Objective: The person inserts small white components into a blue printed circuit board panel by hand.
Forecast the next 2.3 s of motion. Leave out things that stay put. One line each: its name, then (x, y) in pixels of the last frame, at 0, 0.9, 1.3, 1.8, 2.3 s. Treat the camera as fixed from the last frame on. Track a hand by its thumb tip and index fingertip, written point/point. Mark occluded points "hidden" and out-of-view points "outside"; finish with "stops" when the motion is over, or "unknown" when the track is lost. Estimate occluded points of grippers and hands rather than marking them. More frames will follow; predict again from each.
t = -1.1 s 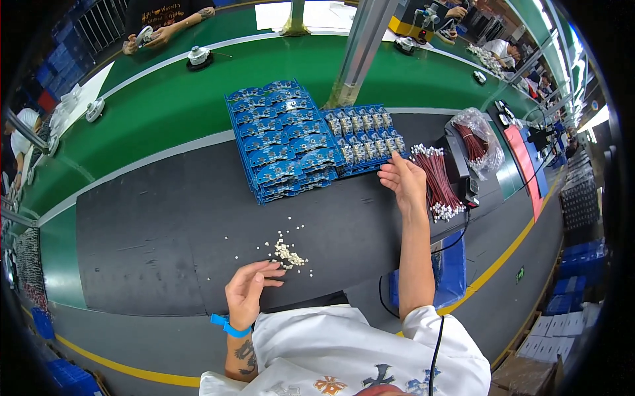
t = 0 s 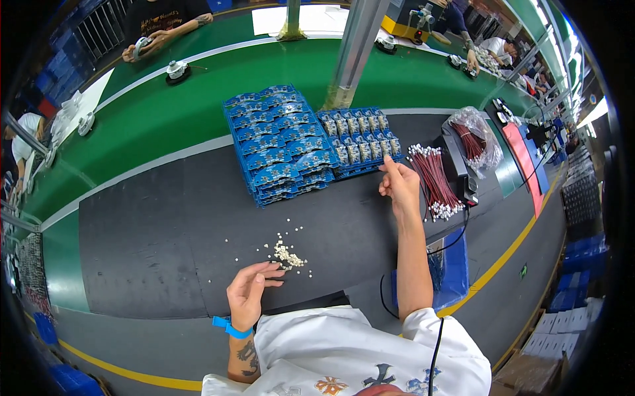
blue circuit board panel: (277, 139) (282, 132) (266, 163) (238, 282) (256, 285)
right hand: (386, 158)/(381, 170) (338, 142)/(333, 162) (313, 242)/(311, 228) (288, 293)/(295, 289) (295, 297)/(308, 301)

